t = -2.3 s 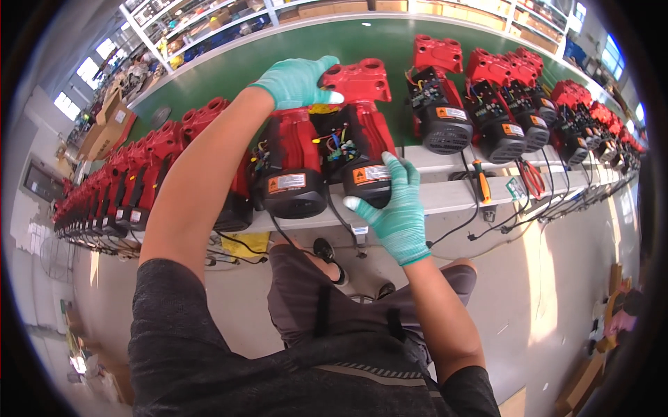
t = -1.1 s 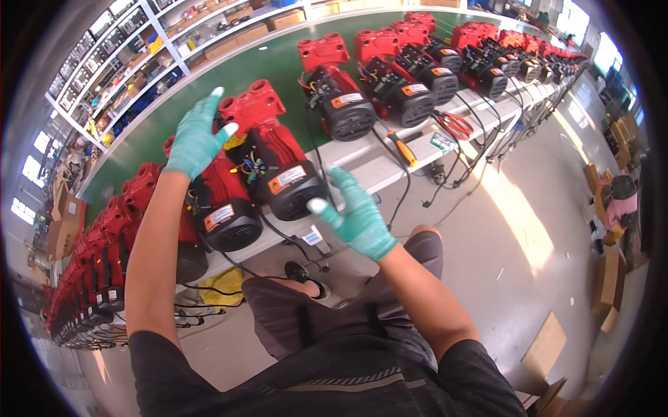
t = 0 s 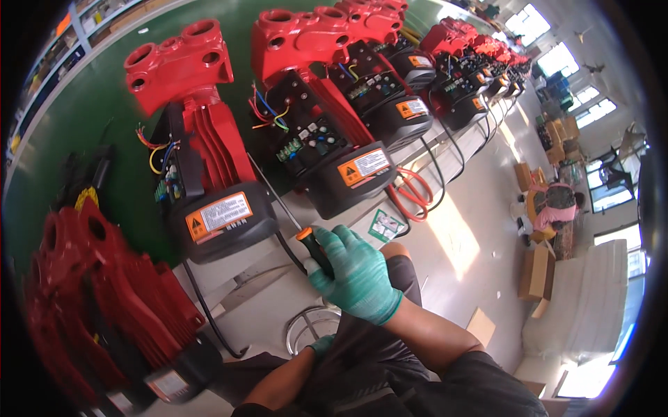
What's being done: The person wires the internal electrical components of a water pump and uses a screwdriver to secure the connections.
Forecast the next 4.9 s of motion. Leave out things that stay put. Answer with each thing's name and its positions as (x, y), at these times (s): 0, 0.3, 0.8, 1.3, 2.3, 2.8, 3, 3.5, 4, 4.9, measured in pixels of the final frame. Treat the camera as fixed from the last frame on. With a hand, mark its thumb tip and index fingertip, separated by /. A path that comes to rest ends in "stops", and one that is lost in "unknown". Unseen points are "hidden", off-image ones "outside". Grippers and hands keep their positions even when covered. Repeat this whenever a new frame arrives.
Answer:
red and black water pump with open circuit box: (200, 151) (200, 151) (200, 151) (200, 151) (205, 140) (202, 151) (208, 165) (210, 170) (209, 168) (204, 175)
orange and black screwdriver: (311, 242) (396, 259) (401, 171) (471, 187) (460, 178) (453, 172) stops
red-handled scissors: (407, 191) (407, 191) (390, 183) (460, 193) (461, 179) (461, 170) stops
left hand: (343, 345)/(349, 348) (326, 326)/(327, 326) (310, 318)/(311, 306) (249, 329)/(232, 295) (219, 164)/(161, 153) (216, 159)/(157, 148) (217, 172)/(162, 158) (230, 191)/(173, 176) (221, 187)/(170, 168) (237, 202)/(179, 190)
right hand: (315, 264)/(320, 230) (388, 263)/(387, 245) (400, 190)/(400, 167) (462, 202)/(464, 187) (424, 150)/(421, 137) (254, 247)/(264, 159) (272, 252)/(276, 178) (307, 186)/(321, 132) (315, 202)/(324, 161) (240, 259)/(281, 172)

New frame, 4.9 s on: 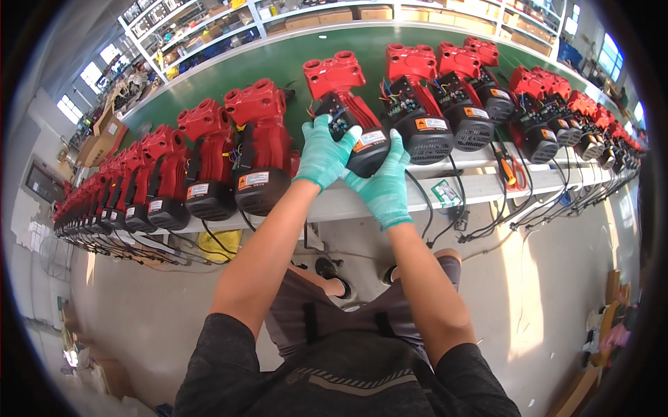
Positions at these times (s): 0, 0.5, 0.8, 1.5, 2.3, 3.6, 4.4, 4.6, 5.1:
red and black water pump with open circuit box: (347, 113) (352, 136) (353, 143) (343, 163) (340, 163) (344, 156) stops
left hand: (359, 131)/(329, 118) (358, 167)/(335, 141) (327, 103)/(305, 75) (299, 134)/(289, 99) (301, 127)/(288, 104) (339, 167)/(343, 147) (365, 178)/(365, 170) (369, 189)/(369, 178) (374, 191)/(378, 180)
right hand: (344, 172)/(390, 134) (369, 198)/(406, 147) (381, 200)/(409, 146) (392, 202)/(405, 144) (393, 199)/(413, 143) (384, 141)/(381, 120) (387, 177)/(383, 170) (386, 193)/(390, 187) (402, 187)/(397, 180)

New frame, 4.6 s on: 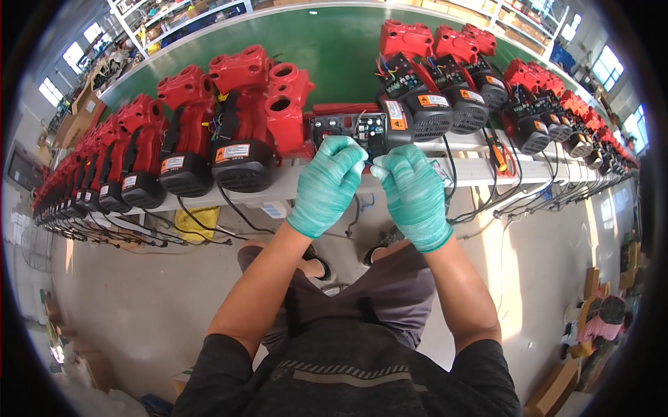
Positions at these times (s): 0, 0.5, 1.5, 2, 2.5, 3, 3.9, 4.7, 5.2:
right hand: (379, 168)/(383, 162) (396, 163)/(390, 156) (385, 174)/(390, 168) (385, 173)/(385, 168) (383, 165)/(379, 181) (387, 174)/(382, 162) (381, 167)/(382, 168) (378, 157)/(378, 164) (369, 112)/(372, 98)

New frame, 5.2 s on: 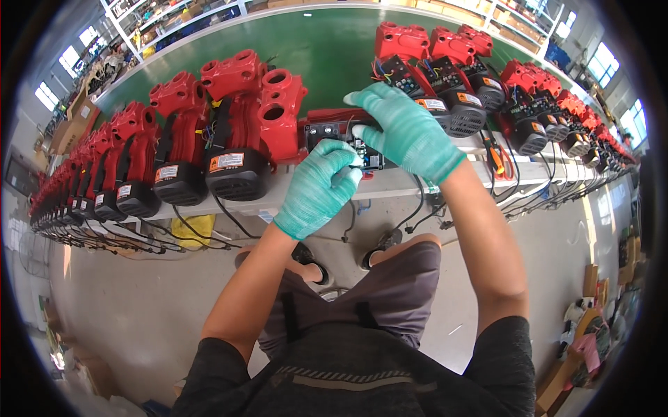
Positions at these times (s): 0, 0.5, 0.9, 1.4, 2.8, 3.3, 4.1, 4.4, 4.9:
right hand: (364, 118)/(368, 104) (375, 160)/(377, 149) (384, 164)/(376, 177) (370, 178)/(371, 184) (374, 172)/(377, 177) (386, 182)/(375, 160) (382, 180)/(374, 165) (378, 157)/(370, 188) (382, 181)/(376, 165)

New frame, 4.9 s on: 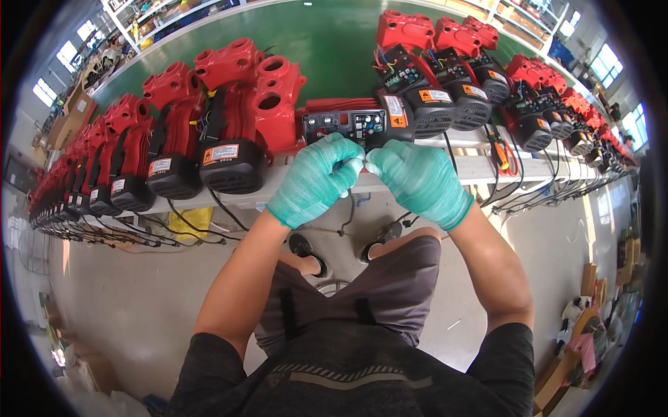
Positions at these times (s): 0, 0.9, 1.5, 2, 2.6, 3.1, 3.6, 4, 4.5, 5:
orange and black screwdriver: (501, 153) (501, 153) (501, 153) (501, 153) (501, 153) (501, 153) (498, 148) (505, 146) (508, 226) (450, 212)
left hand: (355, 163)/(358, 163) (352, 162)/(358, 157) (343, 161)/(357, 142) (348, 158)/(351, 146) (348, 157)/(355, 148) (343, 157)/(347, 149) (337, 157)/(339, 151) (343, 154)/(342, 146) stops
right hand: (382, 174)/(376, 158) (376, 152)/(374, 164) (379, 167)/(379, 164) (365, 156)/(374, 140) (387, 145)/(378, 164) (364, 159)/(365, 158) (499, 143)/(504, 139) (507, 151)/(511, 153) (534, 238)/(563, 223) (453, 227)/(501, 223)

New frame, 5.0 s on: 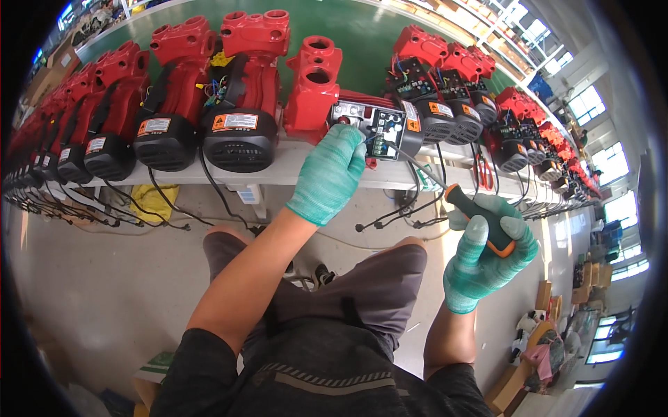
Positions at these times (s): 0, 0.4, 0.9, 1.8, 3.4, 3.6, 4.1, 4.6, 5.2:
orange and black screwdriver: (468, 207) (462, 210) (439, 199) (449, 202) (465, 195) (468, 194) (468, 195) (465, 196) (456, 200)
right hand: (471, 220)/(510, 219) (458, 229)/(498, 226) (418, 234)/(462, 199) (456, 234)/(462, 199) (455, 225)/(483, 191) (461, 217)/(485, 190) (460, 213)/(486, 186) (463, 215)/(484, 192) (462, 226)/(480, 194)

